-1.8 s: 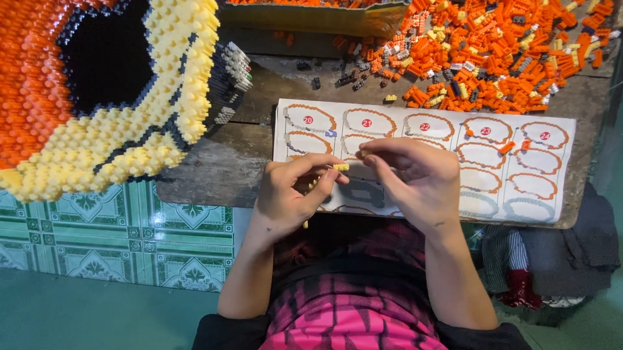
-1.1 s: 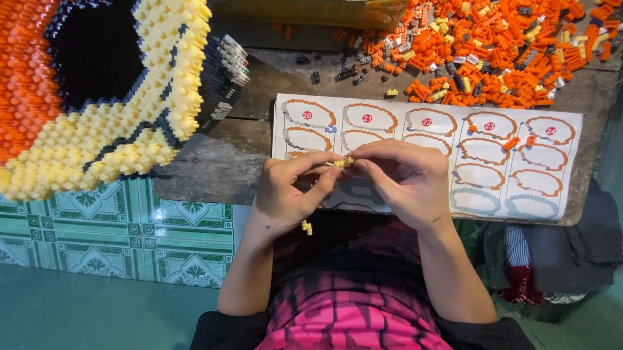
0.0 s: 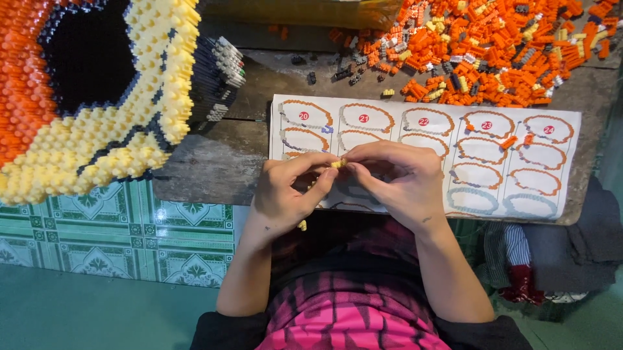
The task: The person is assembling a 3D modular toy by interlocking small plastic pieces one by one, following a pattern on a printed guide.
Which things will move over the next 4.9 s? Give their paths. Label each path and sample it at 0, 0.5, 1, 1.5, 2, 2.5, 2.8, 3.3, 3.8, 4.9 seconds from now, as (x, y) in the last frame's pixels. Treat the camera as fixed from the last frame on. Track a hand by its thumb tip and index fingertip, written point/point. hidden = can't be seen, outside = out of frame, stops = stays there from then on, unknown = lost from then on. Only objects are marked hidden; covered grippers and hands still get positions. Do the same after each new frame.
chain of yellow and orange bricks: (321, 173) (312, 181) (315, 175) (325, 172) (314, 195) (346, 198) (339, 203) stops
small orange brick: (470, 127) (470, 127) (470, 127) (471, 125) hidden hidden hidden (365, 152) (363, 152) hidden
left hand: (334, 168)/(341, 163) (333, 168)/(339, 166) (335, 159)/(338, 152) (339, 161)/(340, 151) (311, 184)/(309, 179) (361, 166)/(363, 159) (357, 156)/(355, 155) (357, 162)/(359, 162) stops
right hand: (351, 163)/(349, 160) (352, 166)/(348, 164) (352, 164)/(346, 156) (479, 129)/(475, 121) (401, 162)/(399, 157) (397, 162)/(396, 159) (400, 149)/(393, 152) (366, 152)/(371, 155) (364, 152)/(367, 155) (367, 152)/(370, 160)

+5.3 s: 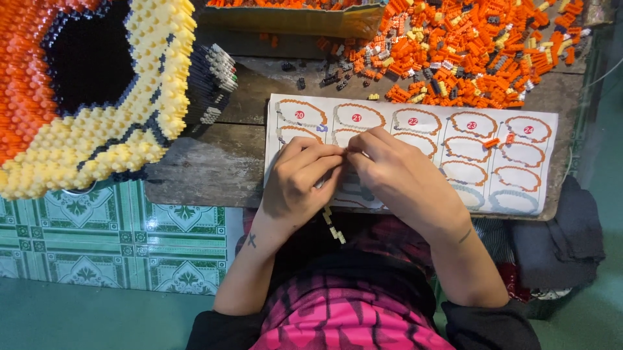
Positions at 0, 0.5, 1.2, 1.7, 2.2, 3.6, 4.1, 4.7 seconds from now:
chain of yellow and orange bricks: (326, 207) (327, 213) (340, 207) (339, 207) (338, 208) (325, 214) stops
left hand: (341, 162)/(342, 161) (344, 167)/(349, 156) (344, 169)/(348, 158) (341, 169)/(344, 163) (345, 166)/(344, 162) (348, 171)/(352, 171) stops
right hand: (359, 157)/(357, 159) (342, 53)/(329, 44) (332, 52)/(334, 56) (344, 59)/(338, 60) (377, 107)/(377, 103) (363, 163)/(364, 167) (362, 168)/(364, 169) (368, 167)/(364, 170)

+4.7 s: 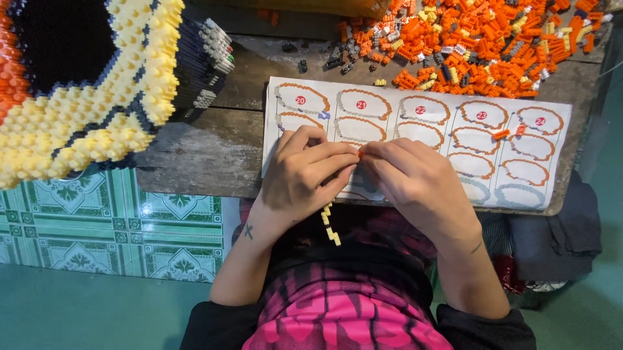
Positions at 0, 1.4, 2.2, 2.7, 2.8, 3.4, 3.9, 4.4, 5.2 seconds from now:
chain of yellow and orange bricks: (326, 207) (311, 223) (305, 224) (304, 224) (304, 224) (325, 180) (331, 202) (328, 206) (314, 215)
small orange brick: hidden hidden (362, 161) (362, 160) (361, 160) (365, 160) (360, 142) (363, 147) (366, 157)
small orange brick: hidden (395, 78) (395, 78) (395, 78) (395, 78) (389, 74) (412, 70) (400, 137) (375, 157)
left hand: (350, 162)/(354, 162) (341, 167)/(358, 156) (344, 163)/(352, 163) (344, 163)/(352, 163) (345, 164)/(353, 164) (342, 159)/(347, 158) (340, 149)/(344, 144) (341, 154)/(353, 149) (347, 160)/(354, 156)
right hand: (372, 158)/(368, 161) (394, 125)/(396, 118) (373, 165)/(372, 166) (371, 167)/(373, 167) (371, 168)/(372, 169) (400, 78)/(397, 73) (416, 76)/(416, 76) (401, 146)/(404, 136) (383, 161)/(380, 163)

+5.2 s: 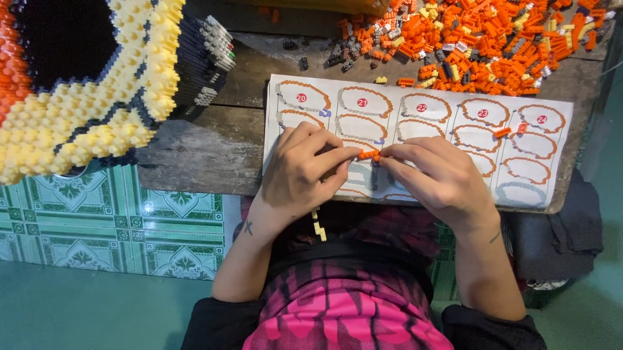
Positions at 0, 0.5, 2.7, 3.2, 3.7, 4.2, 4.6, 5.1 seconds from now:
chain of yellow and orange bricks: (315, 213) (316, 213) (332, 205) (332, 205) (336, 203) (339, 202) (354, 199) (355, 200)
left hand: (348, 158)/(356, 154) (349, 158)/(355, 154) (341, 158)/(362, 148) (340, 160)/(362, 141) (334, 159)/(356, 144) (340, 161)/(358, 145) (352, 169)/(358, 151) (356, 171)/(358, 155)
right hand: (384, 159)/(382, 161) (384, 156)/(383, 159) outside/(553, 342) (491, 293)/(488, 298) (389, 57)/(401, 52) (408, 137)/(402, 135) (397, 136)/(390, 137) (370, 151)/(376, 148)

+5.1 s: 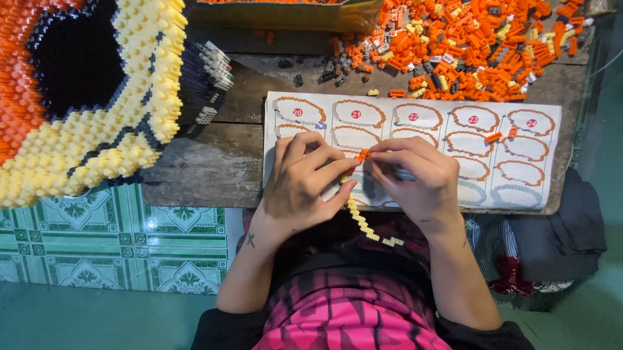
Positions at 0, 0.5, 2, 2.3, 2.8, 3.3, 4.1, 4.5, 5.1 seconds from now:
chain of yellow and orange bricks: (353, 208) (354, 208) (358, 212) (353, 207) (345, 209) (342, 211) stops
small orange brick: (513, 132) (513, 132) (513, 132) (513, 132) (510, 136) (438, 151) (371, 154) (369, 154) (366, 152)
right hand: (366, 160)/(370, 157) (364, 159)/(369, 159) (378, 160)/(376, 161) (424, 155)/(411, 153) (517, 135)/(514, 129) (440, 153)/(442, 153) (373, 163)/(379, 161) (373, 159)/(377, 159) (375, 158)/(375, 159)

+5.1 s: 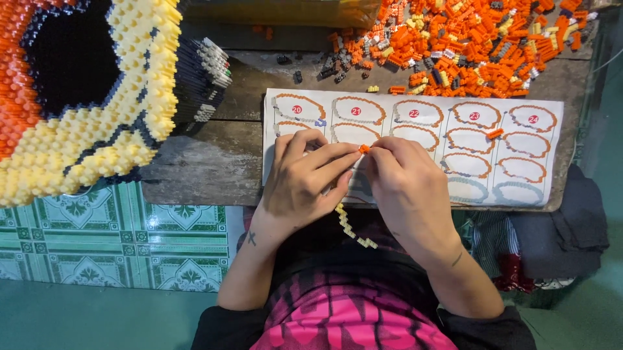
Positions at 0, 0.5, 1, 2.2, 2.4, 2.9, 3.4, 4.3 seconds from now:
chain of yellow and orange bricks: (341, 210) (340, 209) (340, 208) (320, 214) (320, 215) (319, 215) (319, 217) (334, 205)
left hand: (351, 170)/(357, 158) (351, 168)/(357, 155) (352, 169)/(358, 155) (338, 157)/(350, 144) (335, 157)/(349, 145) (335, 157)/(350, 148) (337, 158)/(350, 148) (343, 157)/(349, 152)
right hand: (375, 155)/(375, 155) (377, 161)/(374, 161) (378, 164)/(369, 160) (396, 105)/(397, 94) (402, 79)/(396, 49) (390, 38)/(397, 43) (390, 43)/(399, 44) (393, 145)/(385, 143)

